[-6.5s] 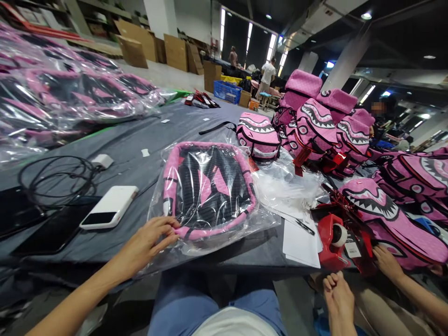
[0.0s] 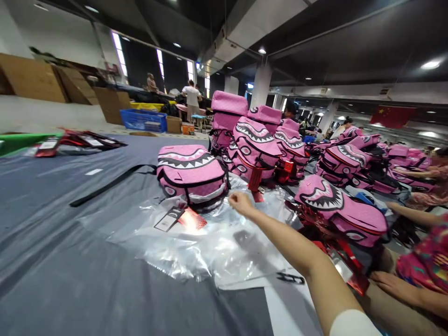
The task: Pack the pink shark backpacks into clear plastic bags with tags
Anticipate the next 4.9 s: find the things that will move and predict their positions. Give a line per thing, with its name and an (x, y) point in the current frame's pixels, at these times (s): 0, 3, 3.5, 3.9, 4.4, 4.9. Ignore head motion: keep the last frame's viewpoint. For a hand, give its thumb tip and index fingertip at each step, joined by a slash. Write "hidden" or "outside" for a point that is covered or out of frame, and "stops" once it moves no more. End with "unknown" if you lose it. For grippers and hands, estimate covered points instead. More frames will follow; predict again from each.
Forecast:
pink shark backpack: (192, 175) outside outside outside outside outside
right hand: (229, 203)/(230, 204) outside unknown

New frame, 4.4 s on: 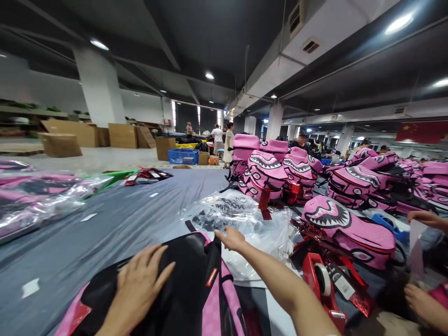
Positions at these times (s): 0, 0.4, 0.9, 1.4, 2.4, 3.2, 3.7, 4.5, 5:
pink shark backpack: (168, 291) (153, 306) (149, 295) (145, 304) (157, 309) outside outside (152, 316) (145, 309)
left hand: (163, 265)/(160, 248) (189, 268)/(187, 246) (206, 256)/(211, 258) (194, 278)/(204, 267) unknown
right hand: (214, 232)/(220, 236) (211, 242)/(212, 234) (203, 254)/(204, 249) (222, 234)/(229, 237) (175, 255)/(183, 233) (184, 288)/(186, 273) (172, 265)/(185, 254) (179, 249)/(177, 243) (109, 279)/(106, 270)

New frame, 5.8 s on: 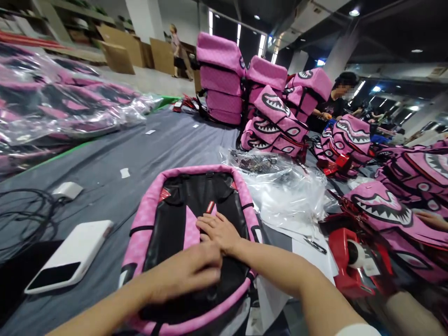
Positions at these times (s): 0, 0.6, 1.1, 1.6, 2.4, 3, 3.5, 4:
pink shark backpack: (193, 243) (196, 239) (193, 234) (198, 228) (202, 216) (200, 250) stops
clear plastic bag: hidden hidden hidden (278, 184) (255, 201) (220, 226) (218, 240) (204, 257)
left hand: (219, 253)/(215, 259) (205, 236)/(206, 222) (198, 258)/(201, 237) (216, 224)/(213, 205) (218, 222)/(215, 204) (199, 233)/(215, 227) (219, 259)/(209, 271) unknown
right hand: (199, 237)/(195, 225) (200, 315)/(197, 309) (189, 306)/(189, 299) (219, 207)/(214, 200) unknown

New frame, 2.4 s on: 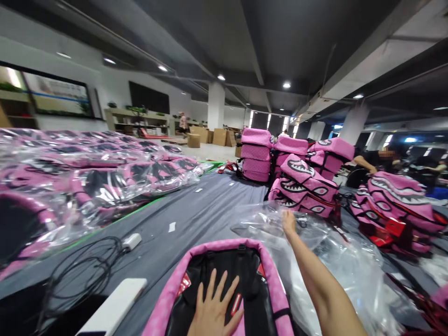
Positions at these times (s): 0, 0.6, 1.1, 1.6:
pink shark backpack: (223, 294) outside stops
clear plastic bag: (285, 283) (244, 321) outside outside
left hand: (239, 309)/(238, 279) (218, 326)/(236, 320) outside unknown

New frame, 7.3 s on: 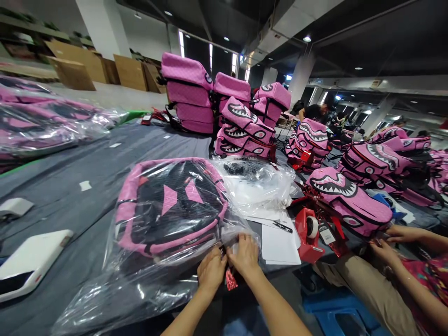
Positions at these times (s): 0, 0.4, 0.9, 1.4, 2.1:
clear plastic bag: (168, 233) (170, 234) (170, 234) (170, 234) (175, 228)
red hang tag with white label: (230, 277) (232, 267) (238, 269) (238, 265) (230, 271)
left hand: (226, 252)/(224, 249) (230, 256)/(218, 260) (232, 257)/(226, 257) (238, 264)/(228, 275) (224, 267)/(236, 267)
right hand: (231, 248)/(237, 236) (245, 251)/(242, 249) (242, 254)/(235, 264) unknown

